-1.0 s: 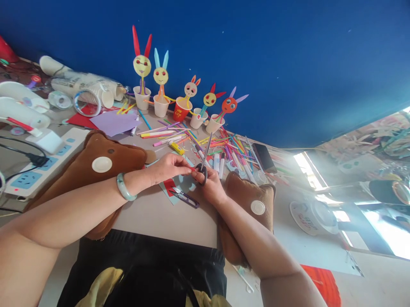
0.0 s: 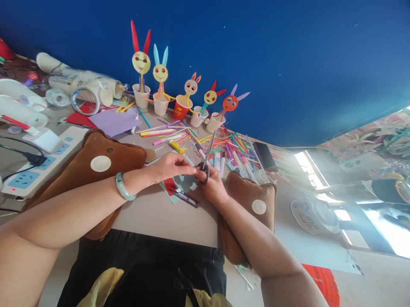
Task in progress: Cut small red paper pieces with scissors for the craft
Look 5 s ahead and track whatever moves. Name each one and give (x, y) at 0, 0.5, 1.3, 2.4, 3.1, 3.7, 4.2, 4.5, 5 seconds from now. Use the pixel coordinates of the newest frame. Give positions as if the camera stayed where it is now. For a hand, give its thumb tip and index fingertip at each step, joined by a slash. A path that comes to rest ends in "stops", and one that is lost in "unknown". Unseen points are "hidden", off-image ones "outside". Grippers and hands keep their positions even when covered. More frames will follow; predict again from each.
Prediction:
black-handled scissors: (207, 159) (205, 161) (193, 170) (193, 169) (193, 169) (196, 168) (194, 169) stops
small red paper piece: (195, 171) (194, 169) (187, 153) (187, 153) (187, 153) (187, 153) (185, 153) stops
left hand: (196, 167)/(192, 172) (193, 167)/(191, 169) (187, 153)/(182, 156) (186, 152)/(181, 155) (186, 152)/(181, 155) (187, 153)/(181, 154) (185, 152)/(181, 151) (186, 151)/(183, 147) (183, 155)/(183, 141)
right hand: (193, 170)/(196, 173) (191, 172)/(194, 175) (188, 182)/(194, 187) (189, 182)/(194, 187) (189, 182)/(194, 187) (192, 179)/(196, 185) (192, 181)/(196, 187) (192, 182)/(195, 186) (191, 184)/(193, 188)

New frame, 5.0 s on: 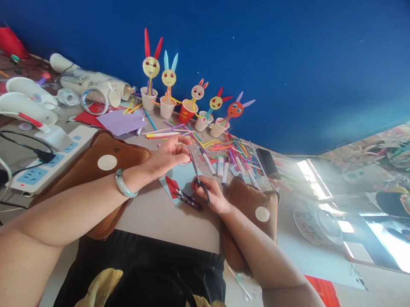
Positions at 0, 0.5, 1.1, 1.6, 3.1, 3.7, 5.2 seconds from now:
black-handled scissors: (197, 175) (198, 175) (197, 173) (212, 164) (206, 165) (199, 174) (196, 175)
small red paper piece: (190, 159) (190, 159) (190, 159) (195, 164) (198, 174) (192, 159) (189, 161)
left hand: (189, 159)/(189, 144) (189, 159)/(189, 144) (192, 158)/(190, 144) (195, 164)/(194, 157) (198, 174)/(196, 174) (191, 158)/(189, 161) (188, 160)/(187, 162)
right hand: (196, 187)/(196, 192) (196, 188)/(197, 191) (195, 185)/(200, 191) (203, 173)/(199, 178) (195, 178)/(198, 181) (196, 188)/(198, 190) (194, 190)/(197, 192)

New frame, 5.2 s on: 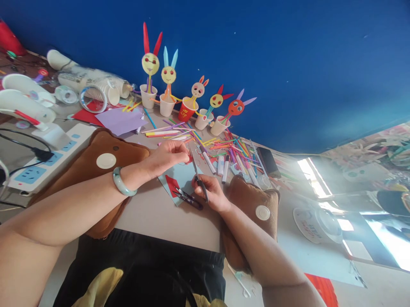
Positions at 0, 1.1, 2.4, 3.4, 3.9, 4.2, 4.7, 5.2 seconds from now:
black-handled scissors: (197, 174) (210, 162) (208, 163) (198, 174) stops
small red paper piece: (190, 159) (196, 172) (198, 174) (190, 159) stops
left hand: (188, 158)/(187, 161) (196, 171)/(193, 173) (199, 174)/(195, 176) (189, 158)/(187, 159) stops
right hand: (194, 188)/(197, 190) (199, 175)/(199, 179) (196, 177)/(199, 179) (196, 187)/(196, 190) stops

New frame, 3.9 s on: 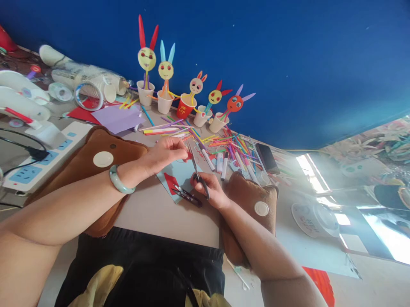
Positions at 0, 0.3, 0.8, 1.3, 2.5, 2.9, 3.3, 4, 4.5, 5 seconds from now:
black-handled scissors: (197, 171) (197, 171) (197, 171) (196, 171) (205, 163) (207, 158) (207, 160) (202, 166) (197, 170) (197, 171)
small red paper piece: (188, 156) (188, 156) (188, 156) (188, 157) (189, 155) (193, 173) (191, 172) (192, 163) (190, 155) (190, 156)
left hand: (187, 154)/(185, 158) (187, 155)/(185, 158) (186, 155)/(186, 158) (186, 155)/(185, 158) (188, 151)/(187, 157) (192, 170)/(191, 173) (198, 163)/(193, 174) (193, 162)/(192, 165) (189, 155)/(188, 158) (188, 155)/(188, 158)
right hand: (194, 184)/(195, 188) (194, 185)/(196, 188) (194, 185)/(196, 188) (192, 185)/(197, 188) (199, 172)/(201, 183) (196, 173)/(197, 176) (195, 174)/(197, 175) (195, 178)/(198, 181) (195, 182)/(196, 187) (194, 183)/(195, 188)

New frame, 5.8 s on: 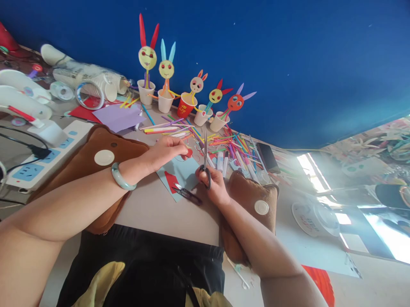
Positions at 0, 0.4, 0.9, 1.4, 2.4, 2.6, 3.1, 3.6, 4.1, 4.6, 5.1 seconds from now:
small red paper piece: (189, 153) (188, 149) (188, 144) (180, 165) (142, 164) (140, 163) (140, 161) (140, 161) (140, 161) (143, 161) (162, 162)
left hand: (189, 150)/(189, 156) (189, 149)/(186, 153) (190, 145)/(185, 146) (182, 165)/(176, 166) (141, 166)/(137, 169) (134, 163)/(133, 167) (134, 162)/(132, 163) (131, 162)/(132, 161) (124, 158)/(130, 158) (143, 163)/(141, 166) (145, 160)/(149, 163)

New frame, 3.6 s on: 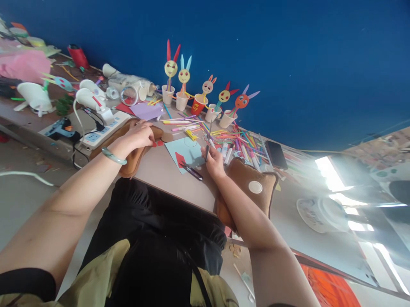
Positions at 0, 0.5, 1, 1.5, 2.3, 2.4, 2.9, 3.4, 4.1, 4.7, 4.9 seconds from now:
black-handled scissors: (209, 142) (209, 142) (208, 142) (208, 143) (218, 139) (218, 140) (216, 140) (216, 141) (215, 141) (201, 146) (202, 147)
small red paper piece: (160, 142) (160, 142) (161, 143) (176, 145) (204, 147) (205, 147) (204, 148) (205, 149) (203, 143) (198, 131) (200, 134)
left hand: (153, 143)/(153, 143) (148, 140)/(152, 141) (161, 144)/(159, 146) (163, 141)/(166, 145) (204, 144)/(204, 145) (203, 142)/(202, 145) (204, 148)/(203, 149) (205, 149)/(204, 150) (204, 143)/(202, 146) (198, 131)/(194, 135) (200, 133)/(196, 138)
right hand: (201, 147)/(205, 157) (201, 147)/(205, 157) (200, 147)/(205, 158) (200, 147)/(205, 157) (206, 147)/(207, 153) (207, 146)/(208, 152) (203, 148)/(207, 152) (203, 148)/(206, 153) (203, 147)/(205, 153) (195, 154)/(198, 161) (196, 153)/(198, 161)

